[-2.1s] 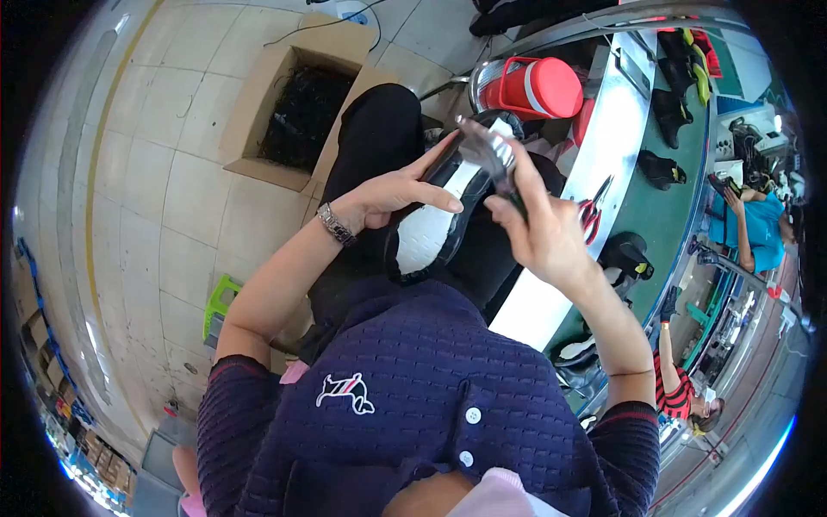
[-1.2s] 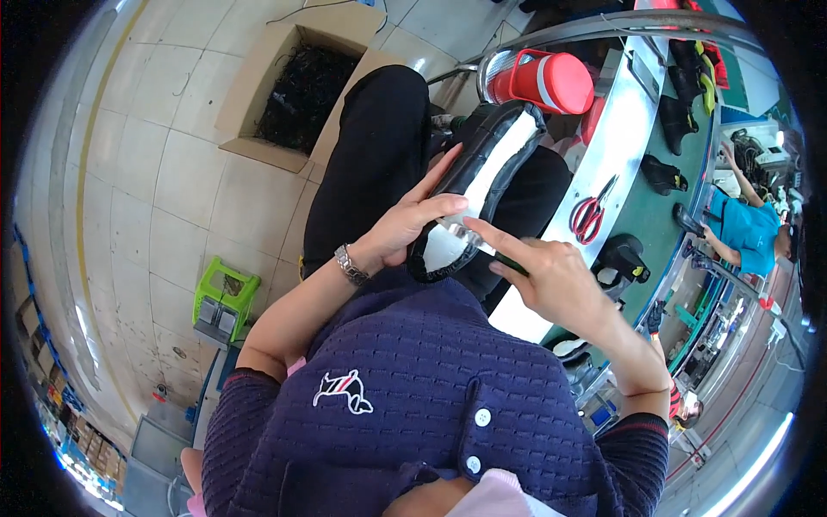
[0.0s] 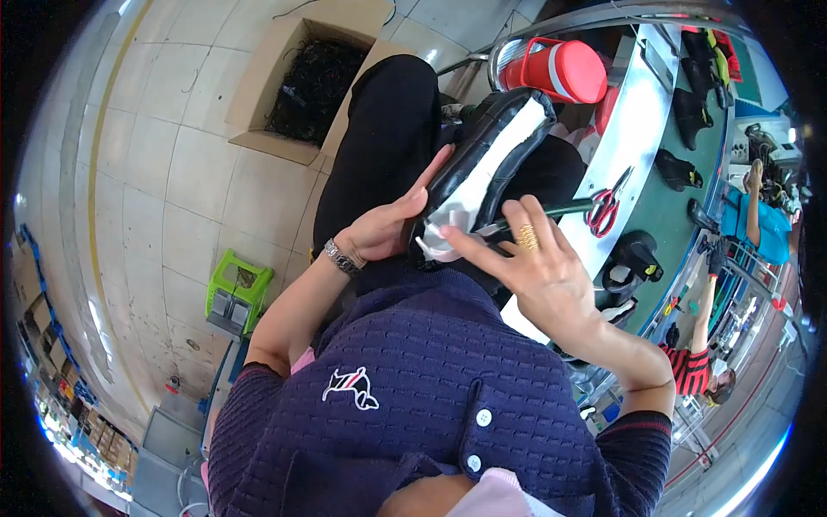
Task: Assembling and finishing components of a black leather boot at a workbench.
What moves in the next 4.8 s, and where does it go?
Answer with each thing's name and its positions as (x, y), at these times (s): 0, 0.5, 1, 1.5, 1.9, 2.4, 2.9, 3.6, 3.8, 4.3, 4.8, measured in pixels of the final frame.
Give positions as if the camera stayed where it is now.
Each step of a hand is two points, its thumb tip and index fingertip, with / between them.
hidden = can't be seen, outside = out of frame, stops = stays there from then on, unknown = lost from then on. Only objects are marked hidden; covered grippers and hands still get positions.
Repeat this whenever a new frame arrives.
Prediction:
black leather boot: (482, 177) (482, 165) (479, 167) (485, 168) (472, 170) (468, 174) (459, 180) (478, 211) (473, 192) (451, 194) (503, 222)
green-handled lasting pliers: (498, 226) (460, 246) (454, 188) (446, 231) (423, 267) (480, 204) (568, 133) (530, 274) (525, 275) (528, 269) (559, 278)
left hand: (422, 185)/(452, 156) (453, 209)/(449, 144) (417, 188)/(435, 157) (452, 246)/(444, 159) (442, 267)/(443, 219) (443, 255)/(456, 216) (499, 198)/(480, 128) (520, 206)/(508, 158) (541, 184)/(511, 156) (479, 130)/(494, 166) (563, 124)/(577, 209)
right hand: (521, 239)/(443, 228) (489, 249)/(452, 192) (493, 231)/(456, 170) (476, 252)/(435, 204) (477, 277)/(412, 251) (504, 224)/(476, 173) (559, 160)/(578, 106) (527, 261)/(502, 275) (520, 255)/(498, 282) (518, 265)/(513, 282) (527, 270)/(575, 232)

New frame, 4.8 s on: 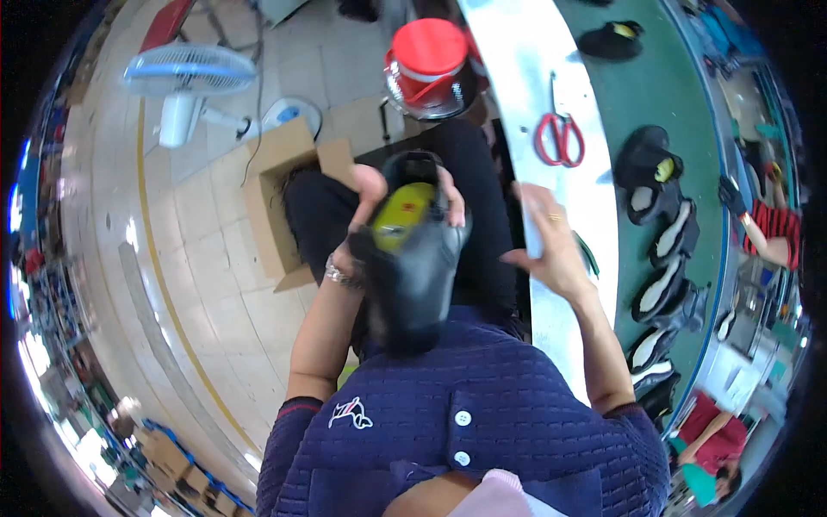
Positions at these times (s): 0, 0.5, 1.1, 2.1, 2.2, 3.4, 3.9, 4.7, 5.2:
black leather boot: (411, 252) (569, 148) (643, 94) stops
black leather boot: (646, 158) (646, 158) (651, 156) (449, 214) (444, 215) (411, 237) (404, 237) (370, 215) (386, 223)
green-handled lasting pliers: (578, 246) (578, 246) (578, 246) (578, 246) (578, 246) (578, 246) (578, 246) (564, 223) (503, 223)
left hand: (333, 173)/(447, 193) (404, 131)/(442, 122) unknown
right hand: (513, 254)/(518, 190) (594, 210)/(612, 176) (643, 161)/(664, 161) (463, 139)/(463, 141) (454, 140)/(452, 142) (418, 264)/(419, 175) (404, 261)/(401, 184) (557, 237)/(574, 206) (505, 212)/(487, 197)

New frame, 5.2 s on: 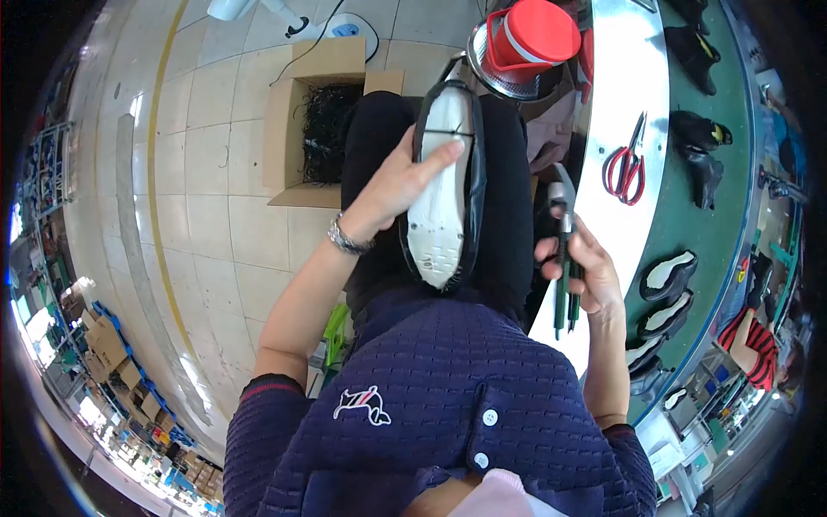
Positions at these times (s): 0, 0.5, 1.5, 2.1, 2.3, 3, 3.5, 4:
green-handled lasting pliers: (565, 243) (501, 169) (473, 118) (473, 103) (521, 150) (618, 263) stops
red-handled scissors: (627, 165) (627, 165) (627, 165) (627, 165) (627, 165) (623, 170) (519, 275) (539, 248)
left hand: (456, 145)/(442, 131) (437, 118)/(439, 92) (425, 137)/(443, 110) (425, 122)/(428, 105) (420, 124)/(424, 98) (417, 139)/(410, 93) (438, 179)/(412, 138) (449, 155)/(439, 125)
right hand: (571, 234)/(552, 207) (491, 184)/(498, 140) (500, 160)/(500, 85) (487, 144)/(494, 72) (524, 190)/(547, 133) (613, 186)/(626, 182) (543, 306)/(491, 288) (520, 254)/(519, 272)

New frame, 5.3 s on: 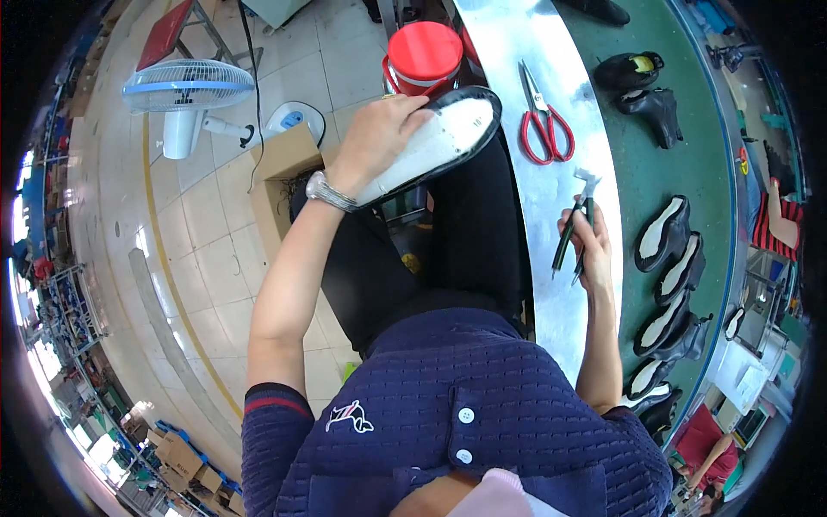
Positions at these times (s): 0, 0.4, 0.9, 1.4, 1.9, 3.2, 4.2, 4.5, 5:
black leather boot: (420, 149) (429, 161) (421, 168) (420, 163) (422, 160) (415, 158) (421, 153) (419, 155) (376, 237)
green-handled lasting pliers: (578, 217) (501, 158) (488, 153) (483, 125) (486, 123) (424, 126) (372, 162) (379, 167) (426, 246)
left hand: (434, 118)/(424, 107) (447, 166)/(429, 123) (438, 199)/(436, 144) (440, 187)/(436, 137) (445, 179)/(436, 133) (411, 173)/(400, 138) (386, 201)/(360, 153) (387, 207)/(339, 141) (377, 271)/(352, 241)
right hand: (580, 210)/(573, 198) (493, 169)/(476, 126) (506, 181)/(489, 139) (494, 138)/(488, 92) (497, 139)/(497, 94) (461, 157)/(439, 101) (420, 184)/(396, 129) (421, 185)/(402, 134) (450, 258)/(434, 209)

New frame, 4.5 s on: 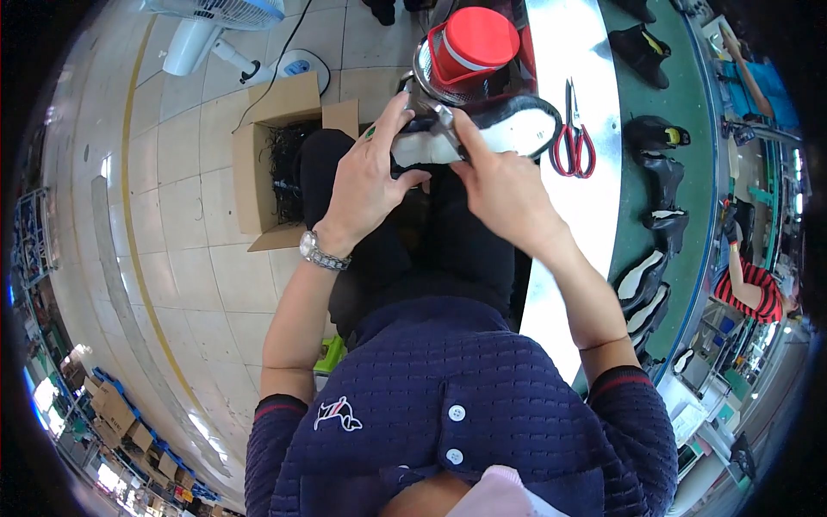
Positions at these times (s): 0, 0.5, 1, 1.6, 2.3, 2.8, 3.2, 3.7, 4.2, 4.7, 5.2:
black leather boot: (476, 134) (400, 206) (408, 207) (411, 204) (399, 208) (398, 212) (400, 212) (410, 206) (404, 207) (400, 207) (397, 210)
green-handled lasting pliers: (452, 133) (479, 225) (393, 242) (424, 247) (411, 118) (386, 174) (374, 214) (420, 255) (400, 267) (372, 261) (409, 263)
left hand: (420, 177)/(398, 92) (395, 243)/(367, 205) (379, 248)/(370, 234) (374, 203)/(391, 170) (385, 203)/(383, 159) (386, 211)/(382, 164) (390, 240)/(384, 166) (357, 215)/(389, 185) (372, 235)/(378, 188) (391, 261)/(381, 193) (350, 240)/(375, 198)
right hand: (466, 164)/(463, 108) (478, 244)/(471, 192) (439, 259)/(385, 220) (457, 266)/(407, 234) (423, 164)/(372, 119) (420, 196)/(369, 154) (409, 234)/(355, 192) (455, 266)/(379, 269) (457, 252)/(375, 262) (416, 264)/(350, 235) (468, 257)/(381, 274)

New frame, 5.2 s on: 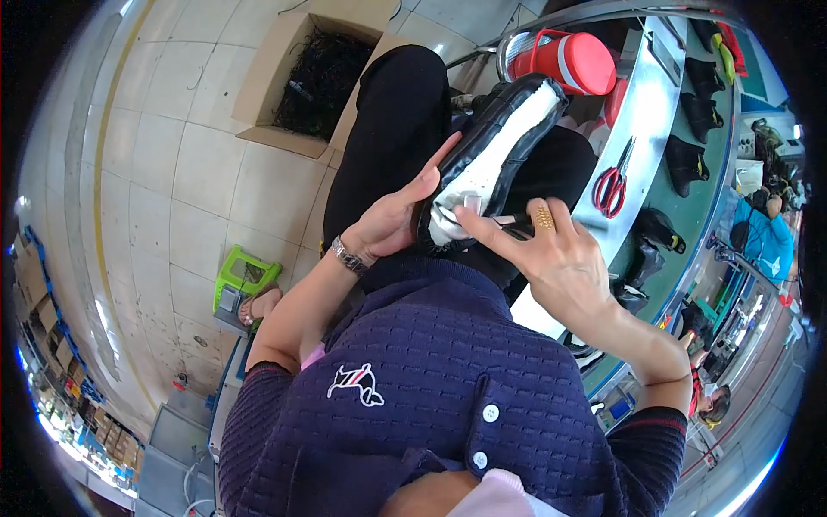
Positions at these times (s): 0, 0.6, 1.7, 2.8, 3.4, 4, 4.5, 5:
black leather boot: (491, 162) (490, 162) (460, 151) (448, 159) (465, 156) (477, 179) (509, 144) (506, 189)
green-handled lasting pliers: (491, 217) (435, 240) (426, 78) (429, 109) (453, 117) (541, 109) (610, 188) (537, 270)
left hand: (436, 164)/(461, 139) (466, 247)/(459, 138) (434, 181)/(435, 150) (426, 179)/(430, 145) (432, 192)/(432, 167) (501, 190)/(478, 119) (490, 232)/(490, 116) (516, 199)/(504, 128)
right hand: (542, 238)/(464, 215) (494, 256)/(423, 221) (448, 86)/(401, 52) (460, 113)/(425, 88) (483, 161)/(434, 94) (543, 148)/(545, 79) (607, 193)/(585, 174) (534, 261)/(507, 273)

